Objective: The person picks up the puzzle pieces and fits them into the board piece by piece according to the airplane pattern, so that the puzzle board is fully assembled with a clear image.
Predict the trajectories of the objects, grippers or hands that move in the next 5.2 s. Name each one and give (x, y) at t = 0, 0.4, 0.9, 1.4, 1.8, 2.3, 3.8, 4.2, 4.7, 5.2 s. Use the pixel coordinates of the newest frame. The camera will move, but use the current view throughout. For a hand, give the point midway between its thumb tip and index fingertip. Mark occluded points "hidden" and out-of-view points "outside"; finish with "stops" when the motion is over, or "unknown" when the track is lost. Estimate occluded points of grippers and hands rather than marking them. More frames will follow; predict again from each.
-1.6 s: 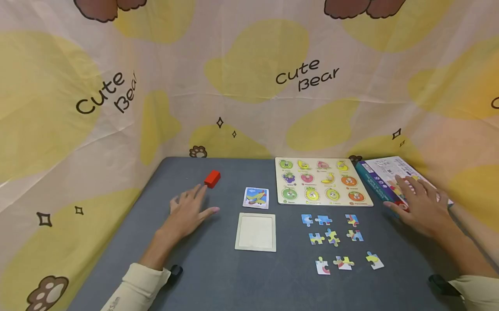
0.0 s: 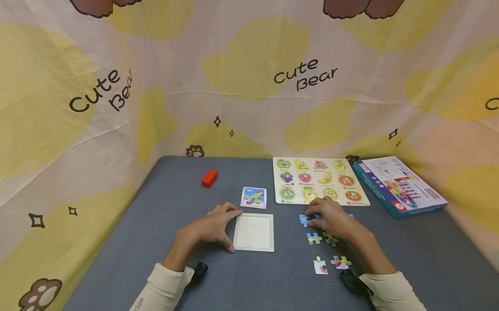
blue sky corner jigsaw piece: (304, 219) (304, 219) (303, 219) (289, 220) (266, 221) (245, 222) stops
right hand: (303, 221) (303, 221) (303, 220) (290, 221) (267, 221) (247, 223) (254, 220) (285, 220) (317, 220) (320, 223)

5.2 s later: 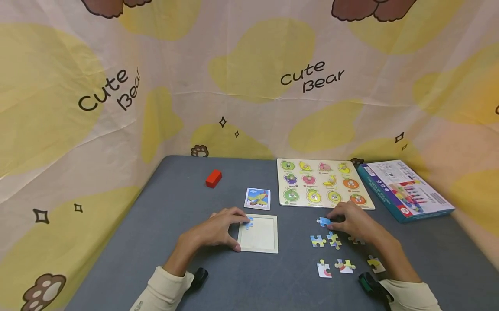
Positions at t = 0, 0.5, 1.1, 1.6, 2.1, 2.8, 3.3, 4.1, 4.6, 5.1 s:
blue sky edge jigsaw piece: (324, 222) (324, 221) (315, 220) (291, 224) (268, 223) (257, 222) stops
right hand: (324, 225) (323, 226) (315, 225) (291, 227) (268, 225) (257, 224) (256, 224) (257, 223) (259, 223) (282, 219)

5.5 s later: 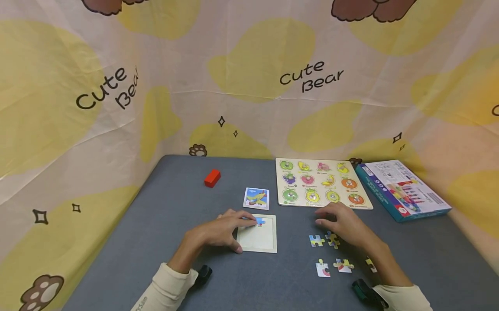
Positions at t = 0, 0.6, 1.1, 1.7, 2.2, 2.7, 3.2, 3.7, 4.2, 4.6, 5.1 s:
blue jigsaw piece with red airplane tail: (352, 222) (352, 222) (352, 222) (352, 222) (353, 221) (334, 218) (303, 218) (281, 220) (269, 223) stops
right hand: (314, 219) (345, 217) (351, 221) (351, 222) (351, 223) (331, 221) (301, 221) (280, 223) (267, 224) stops

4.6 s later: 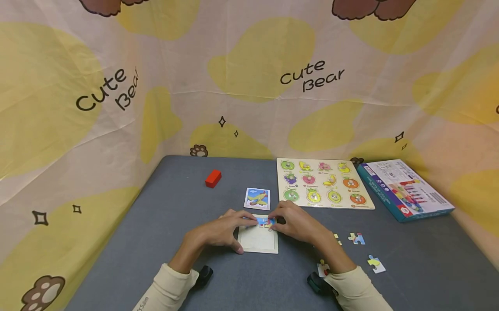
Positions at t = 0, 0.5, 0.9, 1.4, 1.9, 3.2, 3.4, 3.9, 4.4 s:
blue and yellow edge jigsaw piece: (318, 241) (318, 241) (318, 241) (318, 241) (318, 241) (318, 241) (318, 241) (314, 237) (291, 232)
left hand: (248, 239) (249, 239) (250, 235) (254, 235) (261, 240) (255, 236) (252, 236) (243, 236) (243, 235)
right hand: (267, 225) (267, 225) (267, 225) (266, 224) (280, 222) (315, 245) (315, 245) (313, 241) (291, 235)

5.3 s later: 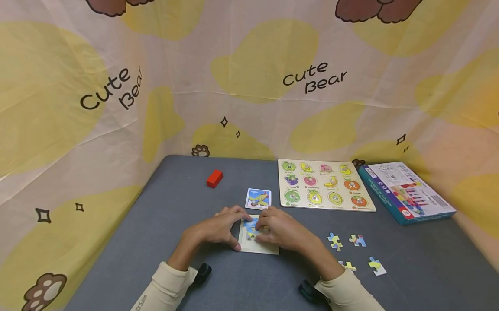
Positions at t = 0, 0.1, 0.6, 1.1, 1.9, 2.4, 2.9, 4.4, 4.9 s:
right hand: (253, 236) (251, 236) (249, 234) (247, 234) (249, 233) (256, 229) (291, 231) (334, 247) (333, 246)

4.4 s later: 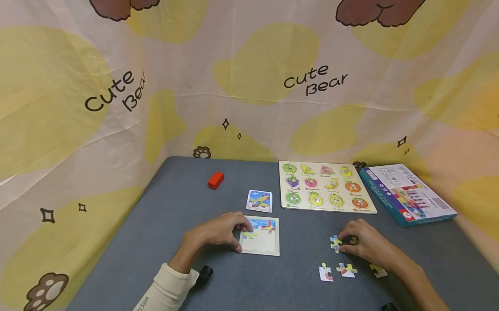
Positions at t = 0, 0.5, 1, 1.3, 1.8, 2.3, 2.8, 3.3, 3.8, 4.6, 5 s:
yellow and blue center jigsaw piece: (336, 243) (336, 243) (321, 237) (306, 234) (277, 233) (261, 234) stops
right hand: (335, 248) (334, 248) (319, 242) (305, 239) (279, 235) (262, 236) (259, 235) (257, 236) (257, 235) (281, 233) (313, 236)

